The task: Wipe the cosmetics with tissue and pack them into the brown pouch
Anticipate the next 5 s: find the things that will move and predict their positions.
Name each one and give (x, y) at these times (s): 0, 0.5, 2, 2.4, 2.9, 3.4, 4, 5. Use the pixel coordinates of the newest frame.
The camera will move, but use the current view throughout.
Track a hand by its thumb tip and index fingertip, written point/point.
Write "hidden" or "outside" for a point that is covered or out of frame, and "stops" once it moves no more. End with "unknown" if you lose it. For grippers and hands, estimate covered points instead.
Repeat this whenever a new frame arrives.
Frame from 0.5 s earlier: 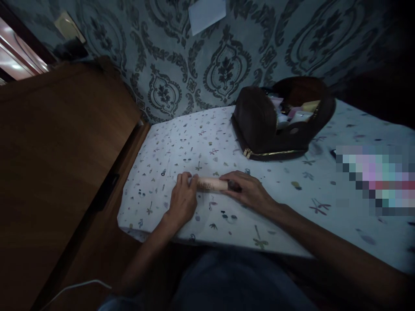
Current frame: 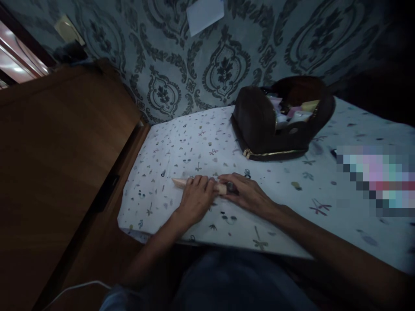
beige cosmetic tube with dark cap: (206, 187) (202, 192) (202, 196) (206, 188) (204, 189) (204, 189) (207, 190) (202, 183)
white tissue: (214, 183) hidden hidden (204, 181) (191, 180) (187, 181) (206, 188) (171, 174)
left hand: (215, 191)/(213, 183) (189, 196)/(184, 186) (192, 203)/(187, 189) (204, 195)/(211, 180) (188, 193)/(193, 178) (175, 198)/(187, 180) (211, 197)/(207, 182) (166, 162)/(169, 167)
right hand: (222, 193)/(216, 181) (216, 200)/(214, 190) (218, 198)/(213, 188) (219, 195)/(218, 188) (219, 198)/(220, 189) (220, 193)/(217, 185) (218, 196)/(218, 188) (224, 192)/(220, 185)

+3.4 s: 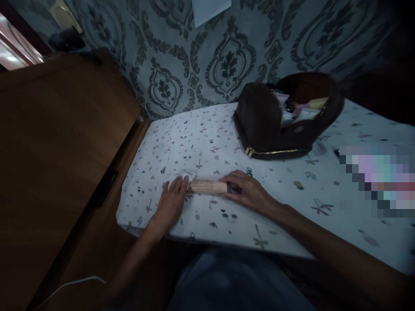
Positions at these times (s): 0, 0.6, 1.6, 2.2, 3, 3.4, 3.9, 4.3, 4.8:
beige cosmetic tube with dark cap: (205, 187) (209, 187) (203, 180) (210, 163) (210, 169) (211, 162) (212, 158) (216, 158) (206, 166)
white tissue: (188, 178) (207, 186) (172, 170) (227, 185) (188, 148) (210, 170) (216, 172) (193, 154) (199, 159)
left hand: (176, 195)/(188, 177) (212, 195)/(209, 179) (167, 158)/(170, 164) (223, 163)/(219, 164) (178, 143)/(188, 149) (212, 148)/(207, 153) (219, 151)/(213, 154) (197, 148)/(197, 152) (229, 180)/(240, 170)
right hand: (222, 191)/(219, 183) (220, 194)/(220, 186) (226, 190)/(222, 183) (227, 180)/(222, 172) (225, 180)/(218, 178) (222, 180)/(223, 179) (222, 180)/(223, 169) (227, 174)/(229, 170) (228, 182)/(232, 181)

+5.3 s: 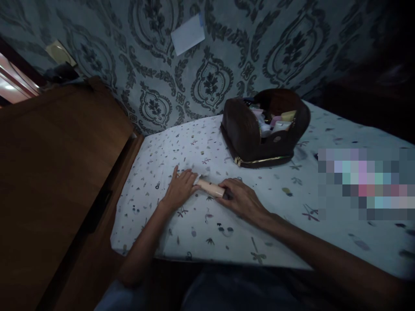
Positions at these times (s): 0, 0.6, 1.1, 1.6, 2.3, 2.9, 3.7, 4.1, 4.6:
beige cosmetic tube with dark cap: (207, 187) (203, 189) (203, 191) (201, 194) (216, 172) (201, 192) (196, 195) (198, 190) (210, 172)
white tissue: (196, 177) (185, 178) (212, 188) (183, 176) (186, 172) (189, 167) hidden hidden (196, 184)
left hand: (201, 186)/(201, 178) (183, 182)/(186, 174) (212, 193)/(209, 189) (183, 176)/(179, 185) unknown
right hand: (219, 197)/(219, 191) (215, 197)/(215, 192) (215, 200)/(214, 195) (217, 199)/(213, 193) (196, 185)/(197, 180) (198, 206)/(196, 198) (206, 215)/(203, 203) (207, 213)/(202, 200) (216, 181)/(210, 180)

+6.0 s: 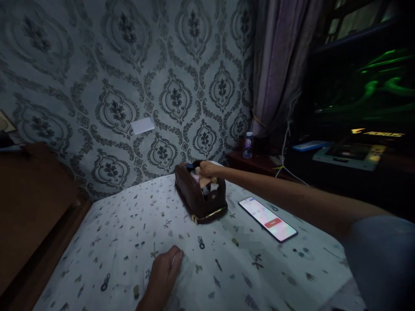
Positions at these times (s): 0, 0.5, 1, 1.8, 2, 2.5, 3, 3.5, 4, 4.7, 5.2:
white tissue: hidden hidden (153, 244) hidden hidden hidden (141, 254) stops
left hand: (181, 251)/(181, 266) (184, 253)/(182, 267) (155, 242)/(157, 244) (212, 182)/(214, 179) (211, 186)/(213, 178) (210, 187)/(211, 176) (186, 167)/(185, 163) (201, 173)/(191, 166) (214, 192)/(209, 177) (207, 184)/(209, 178) (209, 185)/(208, 177)

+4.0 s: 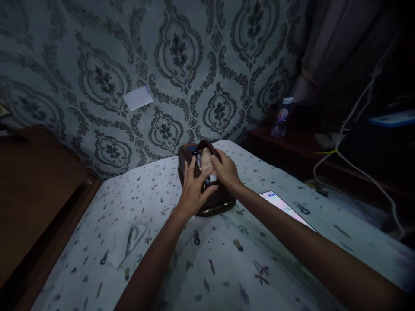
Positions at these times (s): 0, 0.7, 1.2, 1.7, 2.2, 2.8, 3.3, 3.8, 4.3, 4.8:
beige cosmetic tube with dark cap: (207, 163) (206, 161) (204, 162) (205, 163) (206, 160) (199, 154) (205, 161) (203, 160) stops
left hand: (215, 186)/(211, 166) (208, 175)/(211, 167) (210, 176)/(211, 166) (211, 171)/(210, 166) (209, 169)/(212, 166) (213, 160)/(209, 159) (211, 159)/(210, 159) (211, 175)/(212, 164) (212, 173)/(214, 167) (217, 169)/(215, 166)

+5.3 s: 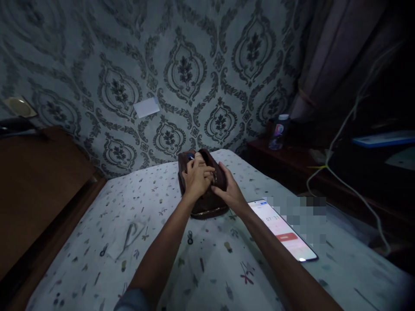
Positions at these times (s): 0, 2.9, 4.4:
beige cosmetic tube with dark cap: (200, 162) (207, 176) (203, 166)
left hand: (210, 176)/(215, 170) (184, 153)/(184, 148) (202, 188)/(190, 165)
right hand: (211, 185)/(218, 161) (197, 151)/(196, 148) (198, 169)/(195, 165)

